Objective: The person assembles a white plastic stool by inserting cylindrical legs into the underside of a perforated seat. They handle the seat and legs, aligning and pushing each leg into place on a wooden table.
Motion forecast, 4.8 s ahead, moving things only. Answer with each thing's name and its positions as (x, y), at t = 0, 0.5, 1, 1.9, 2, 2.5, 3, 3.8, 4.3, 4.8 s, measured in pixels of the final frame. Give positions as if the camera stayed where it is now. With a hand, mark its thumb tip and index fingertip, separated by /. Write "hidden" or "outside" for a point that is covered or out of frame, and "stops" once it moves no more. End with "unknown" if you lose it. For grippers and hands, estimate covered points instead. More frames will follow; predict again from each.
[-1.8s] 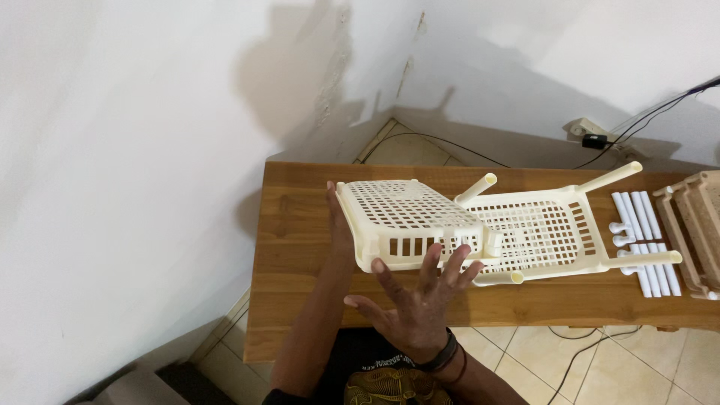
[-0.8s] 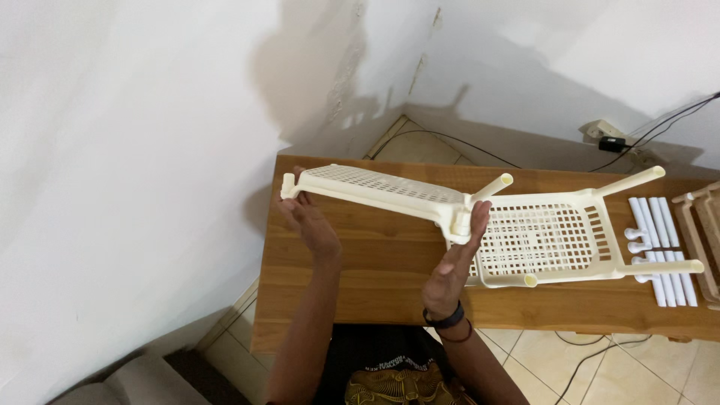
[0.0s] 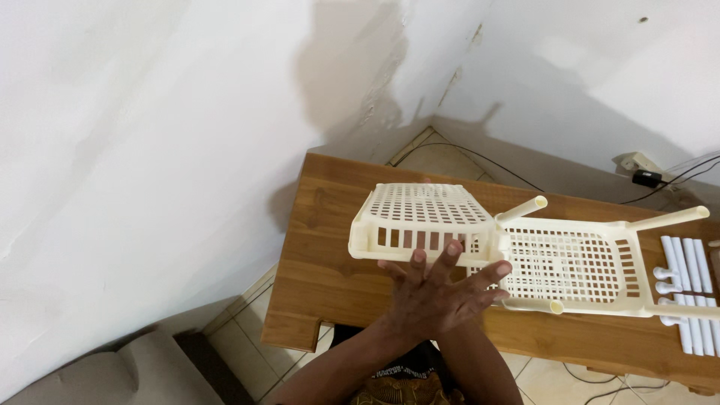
cream perforated plastic tray: (422, 219) (424, 222) (402, 213) (392, 224) (386, 226) (374, 236) (377, 239) (370, 244) (369, 247) (350, 240)
left hand: (503, 303)/(501, 267) (506, 305)/(504, 266) (409, 256)/(364, 225) (348, 215)/(316, 190) (348, 214)/(316, 191) (343, 222)/(316, 204) (348, 219)/(327, 194) (355, 253)/(332, 226) (362, 268)/(359, 233) (338, 262)/(339, 229)
right hand: (482, 240)/(460, 214) (478, 242)/(462, 214) (499, 245)/(492, 215) (458, 232)/(475, 208) (448, 234)/(464, 212) (422, 232)/(434, 218) (426, 245)/(440, 231) (419, 288)/(412, 295) (382, 264)/(396, 235) (364, 259)/(378, 231)

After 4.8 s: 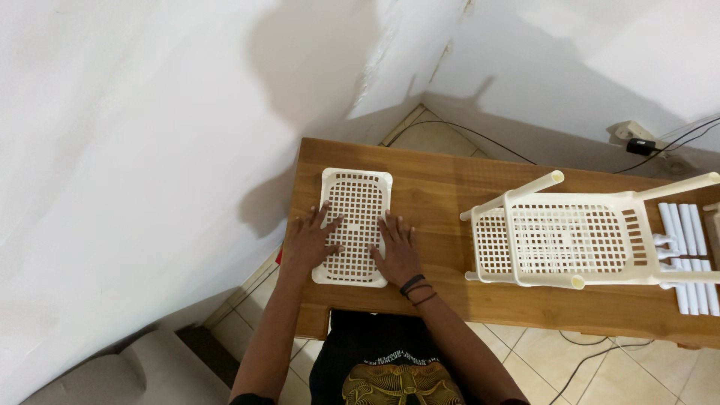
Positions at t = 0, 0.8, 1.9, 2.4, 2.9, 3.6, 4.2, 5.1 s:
cream cylindrical leg: (550, 280) (550, 280) (550, 280) (550, 280) (550, 280) hidden hidden (548, 256)
left hand: (343, 250)/(341, 217) (332, 250)/(333, 215) (389, 209)/(367, 167) (485, 230)/(467, 178) (539, 236)/(508, 186) (596, 262)/(573, 238) (563, 248)/(564, 273) (578, 271)/(544, 236)
right hand: (369, 246)/(381, 217) (358, 245)/(372, 216) (402, 219)/(430, 174) (515, 244)/(550, 193) (627, 265)/(652, 217) (693, 281)/(707, 235) (718, 274)/(715, 249) (709, 269)/(712, 245)

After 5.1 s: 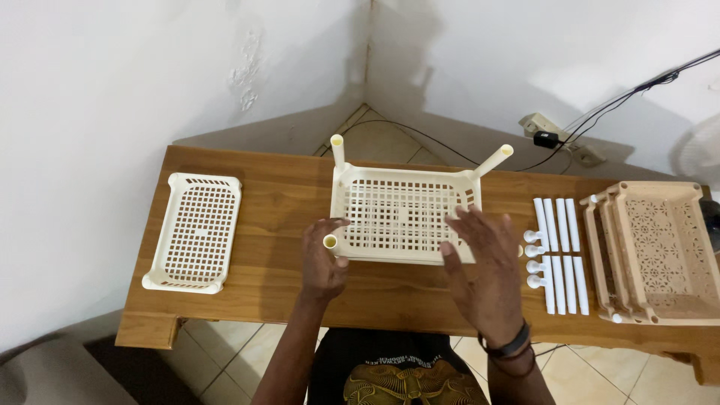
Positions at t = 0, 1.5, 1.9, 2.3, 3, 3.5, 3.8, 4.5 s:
cream cylindrical leg: (331, 242) (337, 238) (342, 238) (345, 238) (342, 233) (343, 236) stops
left hand: (347, 255)/(340, 224) (363, 242)/(354, 234) (357, 236)/(348, 226) (361, 238)/(351, 225) (358, 238)/(347, 226) (361, 240)/(353, 233) (362, 240)/(351, 226) (361, 237)/(354, 227)
right hand: (440, 245)/(446, 222) (326, 231)/(361, 236) (331, 232)/(339, 239) (322, 221)/(334, 246) (321, 232)/(335, 240) (322, 219)/(341, 247) (327, 243)/(357, 240) (329, 219)/(342, 248)

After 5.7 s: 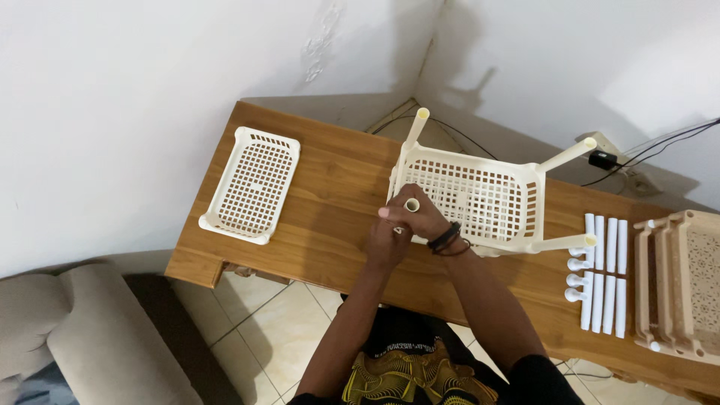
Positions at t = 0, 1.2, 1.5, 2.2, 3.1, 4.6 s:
cream cylindrical leg: (408, 211) (408, 211) (404, 214) (407, 211) (397, 205) (396, 192)
right hand: (385, 212)/(409, 227) (386, 217)/(403, 223) (398, 215)/(391, 216) (382, 207)/(394, 218) (392, 192)/(423, 206) (396, 176)/(389, 192)

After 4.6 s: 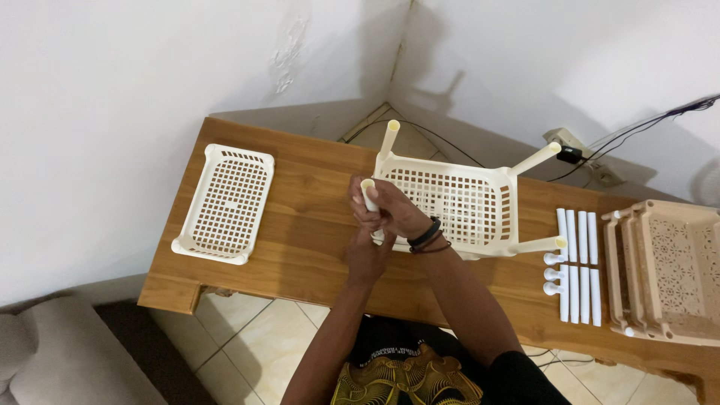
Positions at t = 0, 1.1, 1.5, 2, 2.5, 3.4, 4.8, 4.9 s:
cream cylindrical leg: (371, 205) (397, 196) (395, 199) (396, 199) (401, 196) (450, 200) stops
left hand: (392, 229)/(383, 217) (364, 234)/(367, 221) (383, 236)/(390, 231) (385, 239)/(390, 235) (389, 241)/(384, 228) (410, 198)/(410, 185) (455, 191)/(456, 178) (454, 194)/(457, 180)
right hand: (370, 189)/(364, 205) (410, 163)/(388, 158) (407, 165)/(386, 162) (407, 165)/(385, 164) (421, 166)/(408, 159) (493, 215)/(490, 197) (443, 217)/(448, 199) (449, 214)/(452, 196)

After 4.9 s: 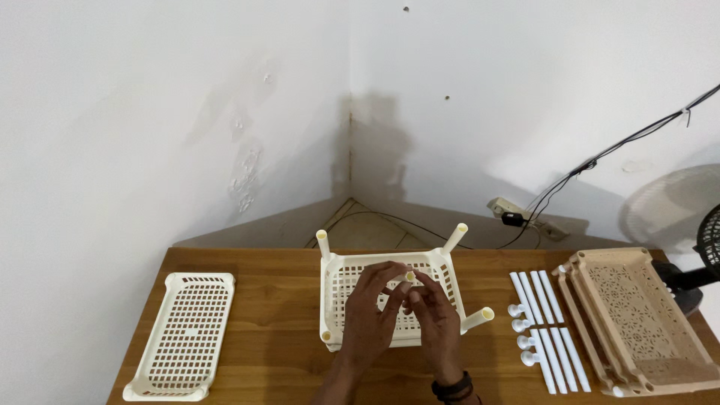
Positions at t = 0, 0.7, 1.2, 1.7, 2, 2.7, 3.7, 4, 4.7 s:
cream cylindrical leg: (408, 280) (401, 261) (398, 276) (396, 274) (392, 273) (388, 275) (386, 279) (383, 277) (385, 272)
left hand: (405, 286)/(407, 269) (404, 296)/(414, 288) (373, 260)/(381, 240) (385, 252)/(385, 233) (371, 260)/(372, 242) (361, 275)/(362, 268) (346, 267)/(362, 297) (346, 267)/(363, 290) (348, 264)/(357, 282)
right hand: (412, 294)/(413, 274) (423, 272)/(408, 263) (414, 290)/(405, 282) (412, 299)/(401, 289) (420, 303)/(415, 291) (426, 285)/(422, 274) (427, 276)/(418, 270) (425, 274)/(416, 266) (425, 275)/(416, 262)

